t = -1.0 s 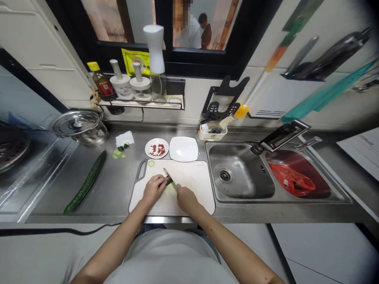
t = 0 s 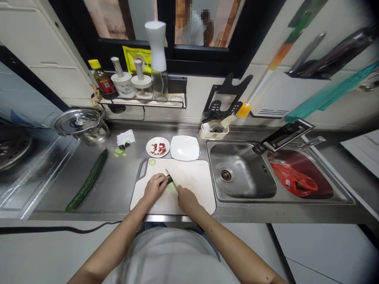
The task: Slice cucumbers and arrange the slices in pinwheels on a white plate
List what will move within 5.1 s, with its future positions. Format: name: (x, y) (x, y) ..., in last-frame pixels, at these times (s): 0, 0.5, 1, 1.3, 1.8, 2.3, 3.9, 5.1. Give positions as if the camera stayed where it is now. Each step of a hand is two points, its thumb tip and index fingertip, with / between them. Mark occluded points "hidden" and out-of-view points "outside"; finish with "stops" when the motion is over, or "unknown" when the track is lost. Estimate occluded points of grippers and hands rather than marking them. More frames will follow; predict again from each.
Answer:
kitchen knife with black handle: (173, 182) (172, 181) (173, 181) (172, 180) (173, 180) (186, 185) (191, 182) (175, 182)
partly cut cucumber piece: (166, 182) (165, 182) (166, 182) (166, 182) (165, 182) (158, 186) (158, 186) (163, 184)
left hand: (166, 180)/(170, 179) (167, 180)/(170, 179) (166, 180)/(170, 178) (167, 180)/(170, 179) (167, 180)/(169, 178) (156, 174)/(157, 170) unknown
right hand: (182, 194)/(178, 192) (180, 191)/(176, 189) (180, 192)/(177, 190) (179, 190)/(175, 188) (181, 188)/(179, 188) (192, 188)/(187, 181) (196, 188)/(193, 184) (181, 190)/(180, 190)

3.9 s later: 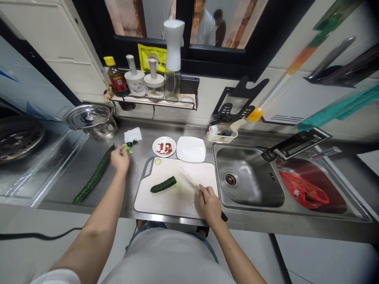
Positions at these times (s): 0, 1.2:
kitchen knife with black handle: (196, 185) (181, 183)
right hand: (201, 192)/(198, 187) (186, 192)/(185, 192)

